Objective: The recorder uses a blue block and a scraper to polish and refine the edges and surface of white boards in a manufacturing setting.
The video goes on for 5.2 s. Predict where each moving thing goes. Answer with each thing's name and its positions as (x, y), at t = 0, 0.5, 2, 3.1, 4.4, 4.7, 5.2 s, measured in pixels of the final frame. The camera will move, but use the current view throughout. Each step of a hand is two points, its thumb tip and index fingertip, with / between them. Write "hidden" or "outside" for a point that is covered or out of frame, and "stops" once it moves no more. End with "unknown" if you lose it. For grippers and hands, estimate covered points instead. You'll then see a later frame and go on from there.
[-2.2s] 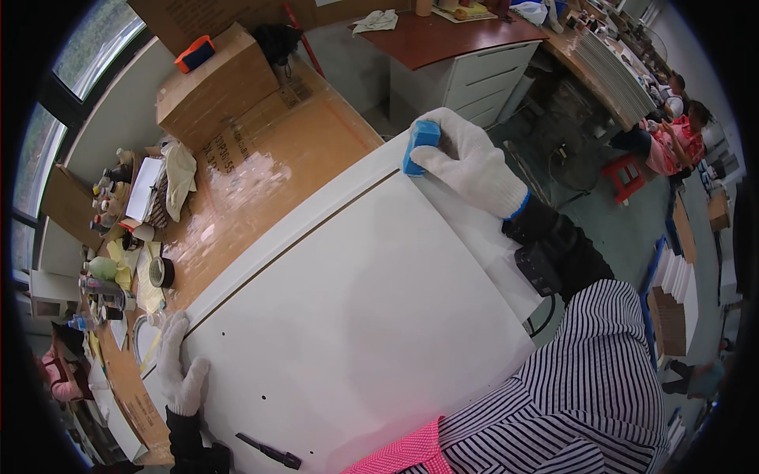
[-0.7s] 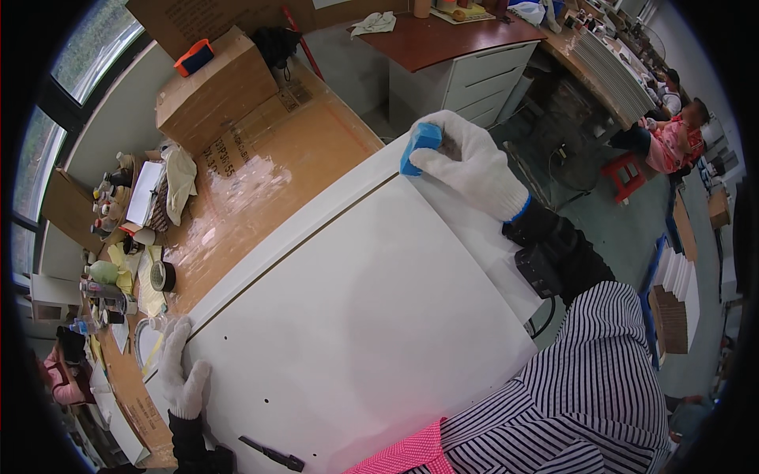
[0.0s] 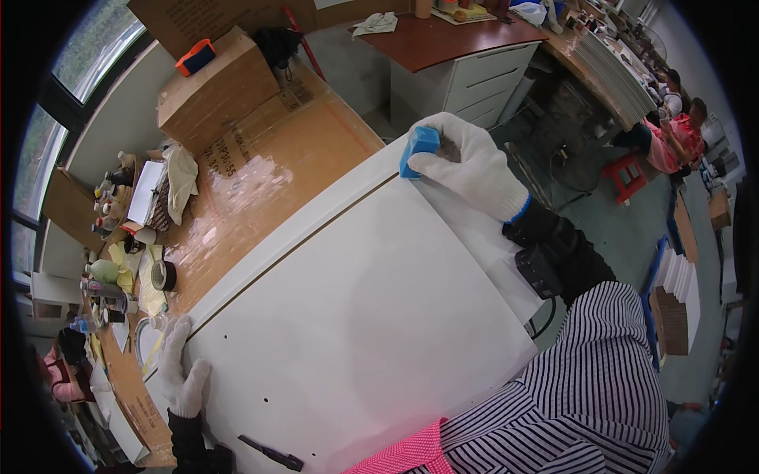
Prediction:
blue polishing block: (419, 149) (414, 146) (407, 132) (338, 189) (425, 351) (455, 303) (321, 276)
left hand: (206, 367)/(185, 325) (205, 367)/(186, 324) (206, 367)/(186, 324) (139, 375)/(135, 348) (290, 307)/(282, 264) (251, 327)/(237, 275) (186, 422)/(185, 404)
right hand: (416, 156)/(417, 139) (417, 154)/(414, 135) (411, 140)/(407, 121) (334, 164)/(335, 171) (445, 338)/(394, 336) (469, 295)/(438, 294) (318, 267)/(314, 257)

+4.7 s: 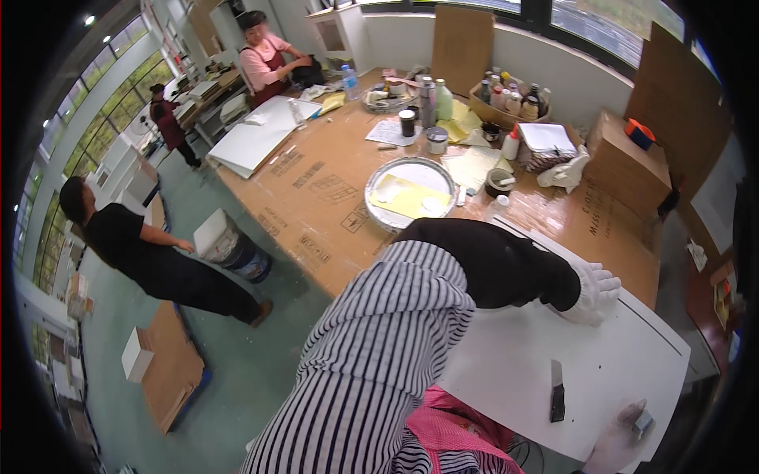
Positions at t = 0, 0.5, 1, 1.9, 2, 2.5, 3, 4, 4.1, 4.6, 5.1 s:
blue polishing block: (643, 422) (673, 361) (652, 308) (510, 201) (523, 209) (660, 322) (700, 346) (402, 151) (380, 180) (395, 208) (398, 213)
black-handled scraper blade: (557, 392) (557, 392) (557, 392) (557, 392) (557, 392) (557, 392) (557, 392) (557, 392) (557, 392) (561, 403) (555, 328)
left hand: (597, 320)/(614, 291) (435, 265)/(441, 255) (433, 318)/(438, 281) (447, 331)/(454, 290) (444, 331)/(450, 290) (416, 305)/(423, 286) (416, 303)/(423, 284) (414, 173)/(411, 169) (388, 190)/(374, 186) (392, 218)/(378, 205) (352, 236)/(348, 224)
right hand: (650, 424)/(646, 411) (683, 353)/(678, 348) (650, 298)/(661, 301) (502, 201)/(521, 202) (513, 209)/(532, 210) (660, 316)/(668, 319) (710, 341)/(704, 345) (584, 367)/(592, 341) (568, 403)/(583, 382) (555, 416)/(565, 405) (555, 340)/(557, 339)

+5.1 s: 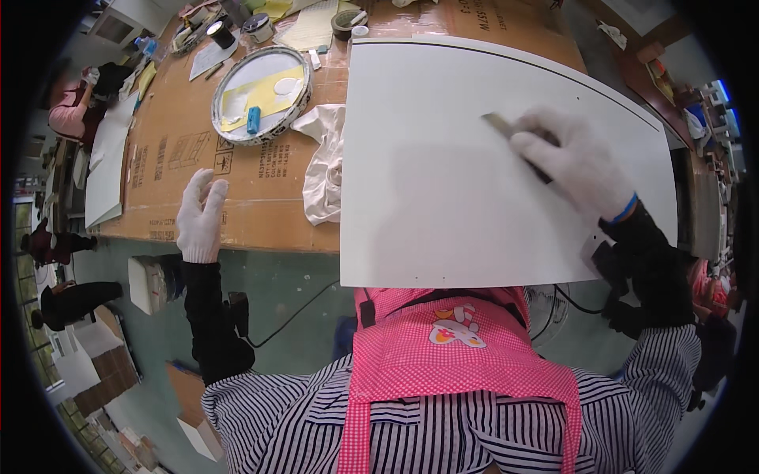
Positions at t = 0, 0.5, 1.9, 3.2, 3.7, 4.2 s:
black-handled scraper blade: (512, 137) (547, 190) hidden hidden hidden hidden
white board with groove and holes: (510, 172) (536, 160) (554, 176) outside (520, 43) (496, 50)
left hand: (218, 182)/(210, 172) (297, 185)/(317, 173) (426, 125)/(415, 125) outside (390, 20)/(371, 27) (404, 17)/(402, 25)
right hand: (522, 152)/(521, 149) (567, 199)/(560, 190) (651, 258)/(639, 263) unknown

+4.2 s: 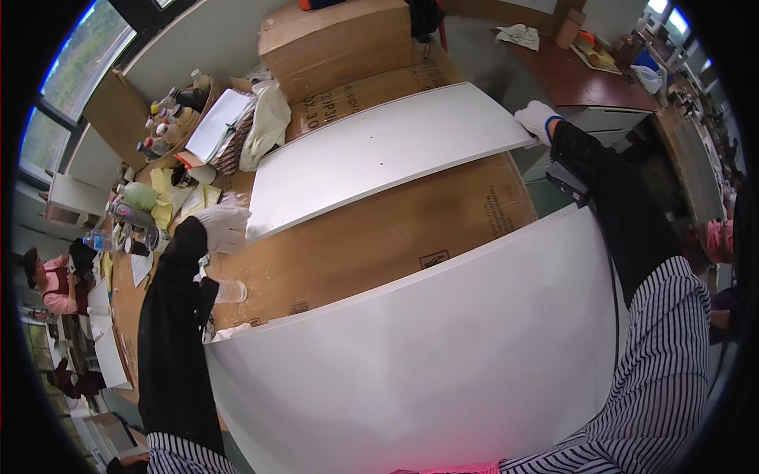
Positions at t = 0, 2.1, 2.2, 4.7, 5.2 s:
white board with groove and holes: (382, 154) (385, 175) stops
left hand: (240, 215)/(248, 217) (372, 314)/(359, 263) (373, 315)/(359, 263) (359, 302)/(353, 249) (355, 278)/(348, 229)
right hand: (521, 130)/(522, 122) (615, 194)/(609, 186) (594, 207)/(587, 195) (511, 239)/(508, 222) (561, 218)/(564, 202)

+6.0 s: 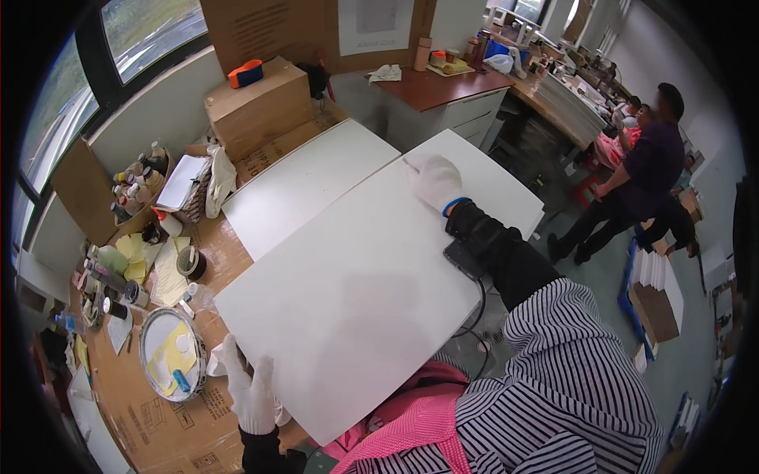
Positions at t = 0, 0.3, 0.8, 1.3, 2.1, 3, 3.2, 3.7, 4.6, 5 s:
black-handled scraper blade: (414, 168) hidden hidden hidden hidden hidden hidden hidden hidden (389, 325)
right hand: (411, 165)/(413, 162) (302, 214)/(305, 209) (247, 254)/(250, 251) (365, 181)/(369, 179) (430, 191)/(437, 189) (463, 229)/(468, 233) (489, 208)/(494, 208) (348, 335)/(350, 331) (353, 344)/(361, 335) (404, 337)/(391, 320)

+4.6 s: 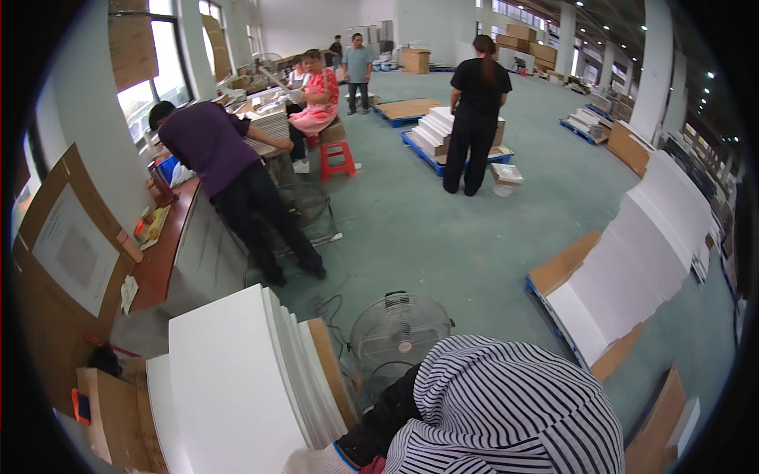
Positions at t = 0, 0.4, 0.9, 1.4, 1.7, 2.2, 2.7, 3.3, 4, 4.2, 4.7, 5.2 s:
black-handled scraper blade: hidden outside outside outside outside outside outside outside outside outside outside (499, 418)
yellow sticker sheets: hidden outside outside outside outside outside outside outside outside hidden hidden (412, 467)
right hand: outside (313, 473)/outside outside outside outside outside outside outside outside outside outside (468, 439)/(456, 416)

